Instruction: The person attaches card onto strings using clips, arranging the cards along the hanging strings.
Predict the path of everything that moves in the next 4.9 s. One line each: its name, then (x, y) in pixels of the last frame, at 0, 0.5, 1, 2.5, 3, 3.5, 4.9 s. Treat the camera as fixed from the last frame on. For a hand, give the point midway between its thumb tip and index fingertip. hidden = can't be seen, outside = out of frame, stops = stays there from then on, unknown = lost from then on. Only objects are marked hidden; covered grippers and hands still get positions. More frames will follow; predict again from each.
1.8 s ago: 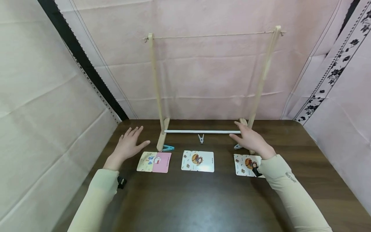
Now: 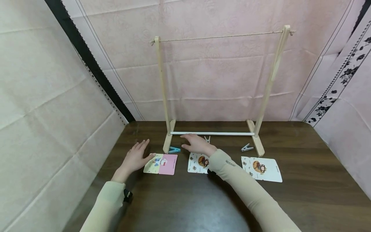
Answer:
turquoise plastic clip: (174, 150) (174, 150) (174, 150) (173, 148) (173, 148) (178, 141) (201, 133)
left hand: (150, 147) (154, 151) (157, 153) (161, 160) (160, 161) (160, 161) (160, 165)
right hand: (180, 141) (176, 144) (174, 145) (169, 151) (170, 150) (175, 144) (196, 134)

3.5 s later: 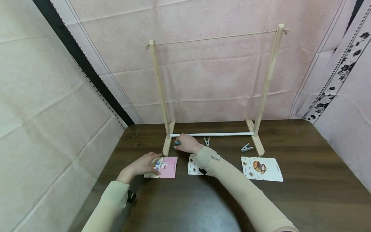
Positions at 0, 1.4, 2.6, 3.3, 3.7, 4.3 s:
pink and yellow cartoon card: (161, 167) (162, 171) (164, 166) (165, 163) (165, 164) (165, 160)
turquoise plastic clip: (177, 143) (199, 134) (209, 132) (212, 131) (212, 131) (215, 127)
left hand: (160, 164) (160, 168) (162, 163) (163, 157) (162, 155) (162, 153)
right hand: (174, 146) (195, 136) (205, 133) (207, 133) (207, 134) (211, 129)

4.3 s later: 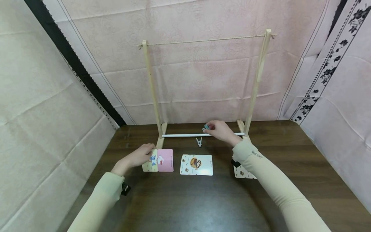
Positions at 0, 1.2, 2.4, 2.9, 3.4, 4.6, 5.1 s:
pink and yellow cartoon card: (158, 160) (160, 148) (168, 126) (169, 111) (173, 96) (169, 74) (166, 70)
turquoise plastic clip: (207, 127) (209, 123) (211, 121) stops
left hand: (154, 153) (153, 142) (157, 123) (156, 109) (158, 96) (155, 78) (154, 75)
right hand: (203, 129) (206, 125) (208, 122) stops

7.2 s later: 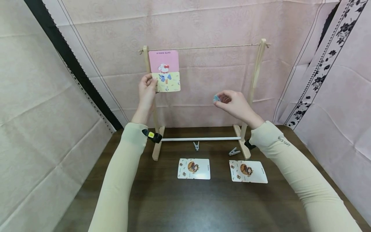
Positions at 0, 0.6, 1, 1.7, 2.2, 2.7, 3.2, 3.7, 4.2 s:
turquoise plastic clip: (217, 99) (222, 73) (228, 61) (218, 39) (201, 27) (184, 28) (174, 34) (171, 38) (167, 42)
right hand: (213, 100) (218, 72) (224, 57) (215, 31) (198, 21) (182, 22) (172, 29) (170, 33) (165, 36)

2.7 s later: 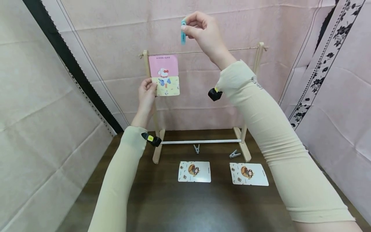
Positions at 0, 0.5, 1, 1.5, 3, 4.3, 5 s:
turquoise plastic clip: (183, 33) (173, 38) (170, 42) (166, 46) (161, 53) stops
right hand: (181, 27) (172, 33) (169, 38) (165, 40) (158, 47) stops

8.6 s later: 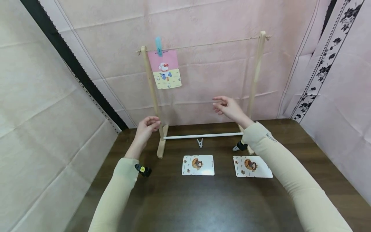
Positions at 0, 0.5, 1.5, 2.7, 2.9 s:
left hand: (159, 120) (161, 131) (167, 146) (170, 149) (171, 149)
right hand: (212, 101) (213, 118) (207, 137) (197, 144) (197, 146)

